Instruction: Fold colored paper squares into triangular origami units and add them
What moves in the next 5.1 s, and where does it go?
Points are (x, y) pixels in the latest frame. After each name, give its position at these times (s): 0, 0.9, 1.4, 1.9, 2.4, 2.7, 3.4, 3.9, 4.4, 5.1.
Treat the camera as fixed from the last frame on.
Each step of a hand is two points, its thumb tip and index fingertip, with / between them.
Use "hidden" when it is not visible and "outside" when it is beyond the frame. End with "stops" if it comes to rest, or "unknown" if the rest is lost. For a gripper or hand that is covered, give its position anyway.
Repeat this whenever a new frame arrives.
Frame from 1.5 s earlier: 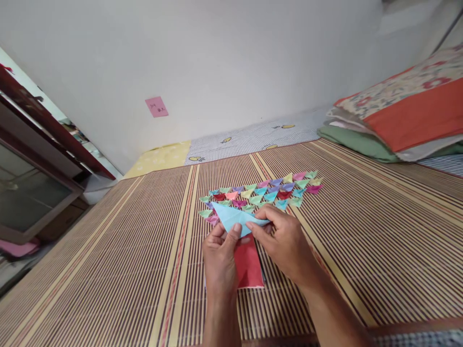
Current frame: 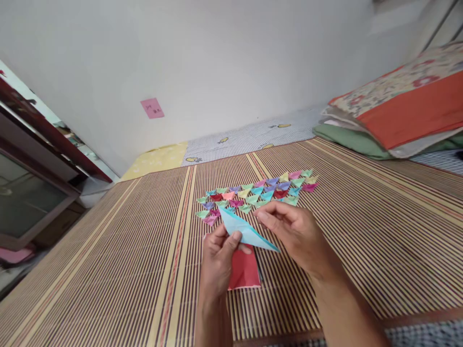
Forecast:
light blue origami paper: (244, 230) (246, 229) (254, 229) (246, 241) (237, 231) (239, 231) (240, 233) (234, 226) (231, 227) (232, 231)
left hand: (242, 229)/(245, 225) (246, 233)/(244, 228) (244, 230)/(245, 229) (235, 222)/(240, 238) (229, 221)/(231, 221) (238, 224)/(234, 222) (226, 221)/(228, 232) (232, 222)/(224, 225) (229, 219)/(227, 215) (224, 219)/(224, 212)
right hand: (259, 212)/(257, 222) (247, 229)/(251, 237) (244, 230)/(257, 233) (253, 228)/(240, 231) (250, 216)/(243, 213) (243, 222)/(251, 233) (245, 226)/(253, 235) (238, 228)/(240, 219) (238, 224)/(239, 214) (243, 226)/(238, 217)

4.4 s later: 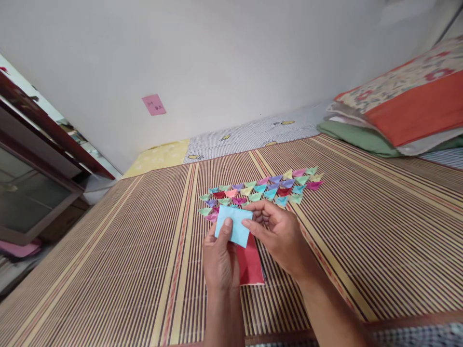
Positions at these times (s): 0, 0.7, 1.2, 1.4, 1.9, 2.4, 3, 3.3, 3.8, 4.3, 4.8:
light blue origami paper: (234, 225) (236, 228) (235, 226) (235, 226) (236, 229) (238, 231) (242, 231) (242, 235) (242, 237) (237, 221) (231, 222)
left hand: (233, 216)/(230, 212) (227, 216)/(227, 210) (229, 216)/(232, 209) (229, 217)/(231, 211) (235, 222)/(231, 221) (237, 221)/(236, 218) (245, 225)/(239, 221) (242, 227)/(243, 224) (236, 224)/(243, 237) (249, 224)/(242, 216) (238, 221)/(234, 217)
right hand: (243, 221)/(243, 212) (247, 223)/(242, 215) (250, 222)/(244, 215) (248, 220)/(245, 210) (248, 219)/(249, 217) (247, 221)/(246, 219) (248, 219)/(255, 229) (246, 225)/(253, 232) (250, 225)/(258, 238) (252, 215)/(260, 230) (246, 228)/(263, 240)

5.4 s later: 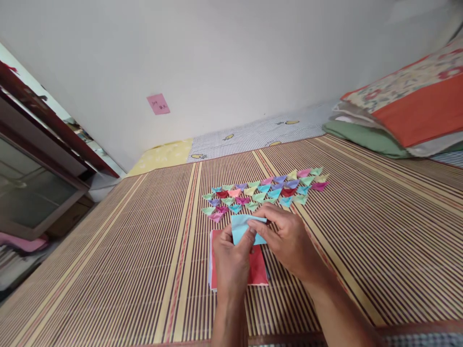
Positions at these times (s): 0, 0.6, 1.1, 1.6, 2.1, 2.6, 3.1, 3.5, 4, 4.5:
light blue origami paper: (248, 229) (246, 228) (254, 231) (248, 226) (247, 222) (253, 218) (251, 214) (252, 214) (247, 218) (240, 221)
left hand: (258, 225)/(255, 229) (254, 225)/(250, 229) (263, 231)/(258, 237) (251, 224)/(251, 223) (243, 219)/(250, 220) (253, 231)/(246, 218) (253, 230)/(246, 223) (235, 222)/(229, 213) (233, 222)/(227, 211) (227, 222)/(230, 216)
right hand: (251, 219)/(253, 230) (252, 216)/(255, 230) (258, 209)/(262, 228) (258, 210)/(263, 223) (247, 218)/(252, 222) (254, 212)/(255, 217) (249, 213)/(248, 220) (249, 213)/(248, 221) (244, 218)/(245, 228) (250, 212)/(246, 211)

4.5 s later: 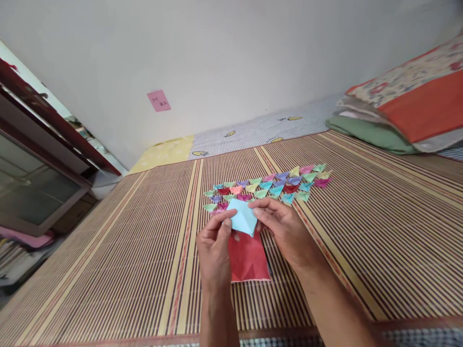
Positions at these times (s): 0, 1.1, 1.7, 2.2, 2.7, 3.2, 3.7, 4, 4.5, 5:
light blue origami paper: (242, 217) (246, 219) (246, 219) (248, 224) (249, 230) stops
left hand: (230, 218)/(233, 212) (245, 226)/(240, 210) (235, 218)/(239, 208) (236, 216)/(244, 215) (247, 219)/(245, 229) (250, 218)/(248, 226) (246, 219)/(238, 230) (246, 218)/(237, 228) (248, 217)/(236, 215) (249, 218)/(237, 214)
right hand: (252, 208)/(248, 207) (261, 211)/(251, 210) (256, 225)/(247, 210) (255, 216)/(255, 223) (252, 216)/(258, 228) (253, 215)/(261, 229) (253, 216)/(262, 229) (253, 216)/(262, 229) (254, 215)/(262, 229) (253, 214)/(260, 224)

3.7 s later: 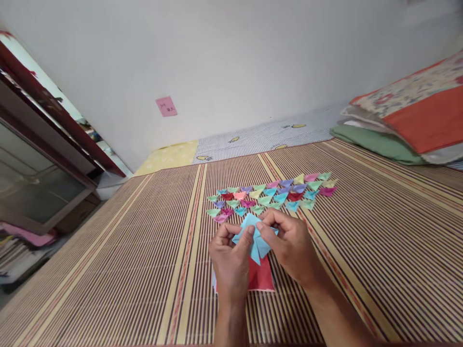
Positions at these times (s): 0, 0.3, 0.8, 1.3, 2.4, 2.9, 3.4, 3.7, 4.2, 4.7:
light blue origami paper: (255, 237) (255, 237) (256, 237) (256, 237) (256, 236) (255, 237) (266, 238) (272, 238) (274, 236) (270, 244)
left hand: (251, 226)/(243, 237) (251, 225)/(241, 235) (253, 225)/(241, 222) (254, 225)/(242, 221) (257, 227)/(251, 231) (257, 228)/(252, 239) (270, 232)/(265, 242) (264, 229)/(263, 249) (264, 231)/(260, 240) (279, 242)/(271, 251)
right hand: (258, 223)/(267, 237) (258, 223)/(267, 237) (259, 222)/(267, 237) (258, 221)/(266, 232) (251, 228)/(263, 237) (269, 213)/(273, 226) (260, 219)/(267, 234) (265, 216)/(271, 230) (269, 213)/(276, 229) (259, 226)/(265, 238)

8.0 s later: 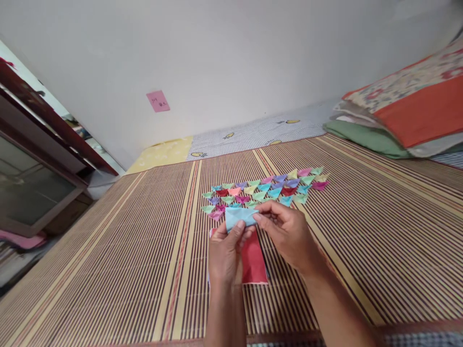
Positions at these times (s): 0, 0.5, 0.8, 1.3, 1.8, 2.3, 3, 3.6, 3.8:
left hand: (248, 220)/(241, 217) (241, 220)/(239, 218) (239, 219)/(236, 219) (238, 220)/(240, 217) (239, 220)/(244, 221) (238, 219)/(235, 222) (234, 220)/(230, 220) stops
right hand: (255, 214)/(252, 217) (251, 218)/(251, 220) (246, 216)/(250, 223) (246, 218)/(249, 226) (246, 219)/(253, 228) (245, 218)/(252, 230) (246, 219)/(251, 233) stops

